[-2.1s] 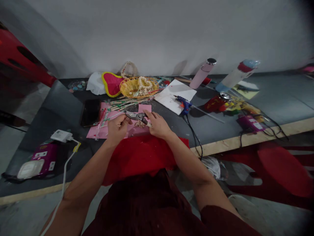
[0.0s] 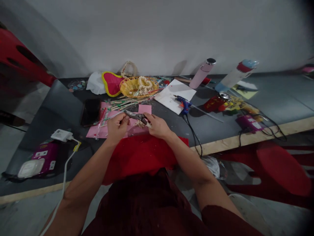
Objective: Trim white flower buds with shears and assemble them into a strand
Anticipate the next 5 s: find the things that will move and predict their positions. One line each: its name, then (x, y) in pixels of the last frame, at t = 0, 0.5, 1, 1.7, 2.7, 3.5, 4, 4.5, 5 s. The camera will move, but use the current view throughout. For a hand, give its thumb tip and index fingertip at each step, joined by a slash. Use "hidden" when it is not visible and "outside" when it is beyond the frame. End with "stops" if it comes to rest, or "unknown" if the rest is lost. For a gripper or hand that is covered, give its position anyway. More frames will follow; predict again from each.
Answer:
pruning shears: (140, 117) (141, 116) (140, 117) (140, 116) (141, 115) (140, 118) (153, 112) (151, 114) (160, 117)
small white flower bud piece: (125, 116) (126, 116) (125, 117) (126, 116) (127, 117) (127, 117) (132, 116) stops
left hand: (129, 117)/(130, 124) (130, 119)/(132, 125) (129, 117)/(130, 124) (129, 118)/(130, 125) (132, 118)/(134, 123) (130, 119)/(130, 125) (132, 118)/(134, 118) stops
right hand: (148, 125)/(143, 114) (150, 125)/(144, 110) (149, 126)/(142, 114) (147, 124)/(143, 111) (150, 124)/(145, 109) (149, 126)/(142, 116) (156, 122)/(156, 109) (154, 113)/(151, 110) (146, 111)/(144, 112)

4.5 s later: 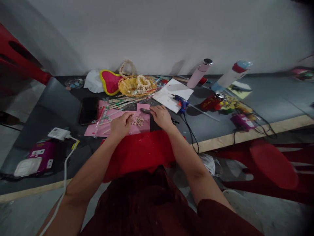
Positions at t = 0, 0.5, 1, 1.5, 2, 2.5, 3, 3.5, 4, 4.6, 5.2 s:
pruning shears: (150, 112) (159, 115) stops
small white flower bud piece: (132, 115) (132, 115) (137, 116) stops
right hand: (153, 111)/(150, 109) (145, 109)/(143, 110) (139, 117)/(137, 118) (139, 117)/(137, 118) (140, 117)/(139, 118) (141, 116)/(140, 116) (139, 118)/(138, 119) stops

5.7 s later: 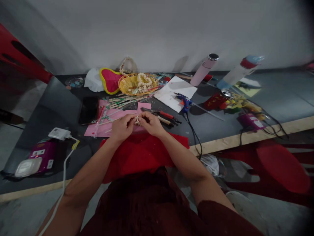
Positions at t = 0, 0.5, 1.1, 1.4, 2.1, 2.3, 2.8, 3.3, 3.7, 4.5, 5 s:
pruning shears: (159, 115) (159, 115) (159, 115) (159, 115) (159, 115) (159, 115) (159, 115) (156, 113) (158, 106) (147, 107) (138, 113)
small white flower bud piece: (137, 116) (137, 117) (138, 117) (137, 117) (137, 117) (137, 117) (135, 117) (134, 116) (134, 115) (126, 111) (123, 113)
left hand: (135, 119)/(136, 116) (135, 119)/(136, 117) (135, 119)/(135, 118) (134, 120)/(136, 118) (135, 120)/(136, 118) (136, 120)/(136, 118) (134, 120)/(134, 117) (133, 119)/(133, 117) (133, 119)/(133, 117) (127, 113)/(127, 112) (128, 114)/(130, 115)
right hand: (139, 119)/(138, 120) (138, 119)/(139, 120) (138, 119)/(138, 120) (138, 120)/(138, 121) (139, 120)/(139, 121) (139, 120)/(139, 121) (145, 118)/(143, 118) (157, 119)/(161, 116) (156, 110)/(157, 112) (152, 120)/(145, 110) (148, 124)/(141, 115)

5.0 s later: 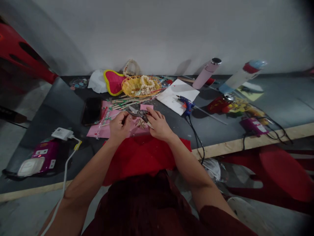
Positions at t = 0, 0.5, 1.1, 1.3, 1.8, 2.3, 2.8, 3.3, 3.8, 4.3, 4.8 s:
left hand: (132, 116)/(133, 117) (131, 117)/(133, 117) (132, 117)/(133, 118) (132, 117)/(134, 118) (132, 118)/(134, 123) (131, 118)/(132, 119) (132, 119)/(133, 122) (131, 118)/(133, 122) (131, 118)/(133, 121) (132, 117)/(133, 124) (132, 117)/(133, 117)
right hand: (151, 126)/(144, 117) (148, 126)/(147, 110) (149, 125)/(145, 112) (149, 124)/(146, 109) (150, 125)/(146, 110) (149, 124)/(145, 111) (149, 125)/(145, 109) (149, 126)/(144, 111) (149, 124)/(145, 110) (149, 125)/(145, 109) (149, 126)/(144, 112)

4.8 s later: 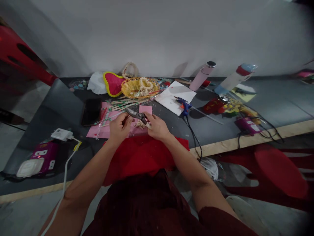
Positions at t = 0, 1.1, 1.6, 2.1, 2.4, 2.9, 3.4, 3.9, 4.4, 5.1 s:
left hand: (132, 117)/(132, 117) (131, 118)/(134, 122) (131, 118)/(132, 124) (132, 117)/(133, 116) (132, 118)/(134, 119) (130, 117)/(133, 121) stops

